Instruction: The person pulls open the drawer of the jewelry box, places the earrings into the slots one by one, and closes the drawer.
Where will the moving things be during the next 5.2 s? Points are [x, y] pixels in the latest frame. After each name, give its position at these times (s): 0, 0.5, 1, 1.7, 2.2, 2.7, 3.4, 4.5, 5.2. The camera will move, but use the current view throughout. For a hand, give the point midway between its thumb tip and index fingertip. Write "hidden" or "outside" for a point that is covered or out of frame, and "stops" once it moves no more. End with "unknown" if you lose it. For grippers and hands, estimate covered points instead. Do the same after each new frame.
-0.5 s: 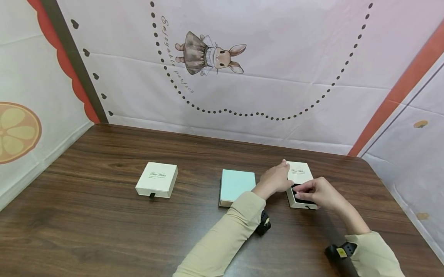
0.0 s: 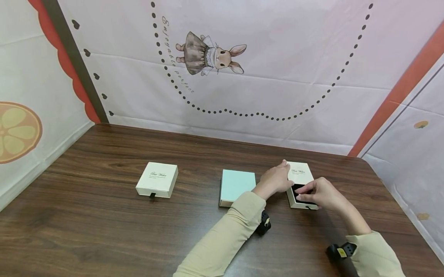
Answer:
cream jewelry box drawer with black lining: [302, 199] [302, 199] [302, 199] [302, 199] [305, 198] [305, 197] [304, 194] [302, 190] [301, 188]
right hand: [295, 197] [296, 197] [295, 197] [310, 195] [319, 202] [319, 204] [316, 197] [313, 188] [311, 184]

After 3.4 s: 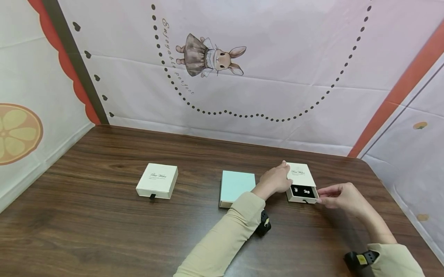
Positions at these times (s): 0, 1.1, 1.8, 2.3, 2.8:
right hand: [315, 198] [313, 189] [310, 184] stops

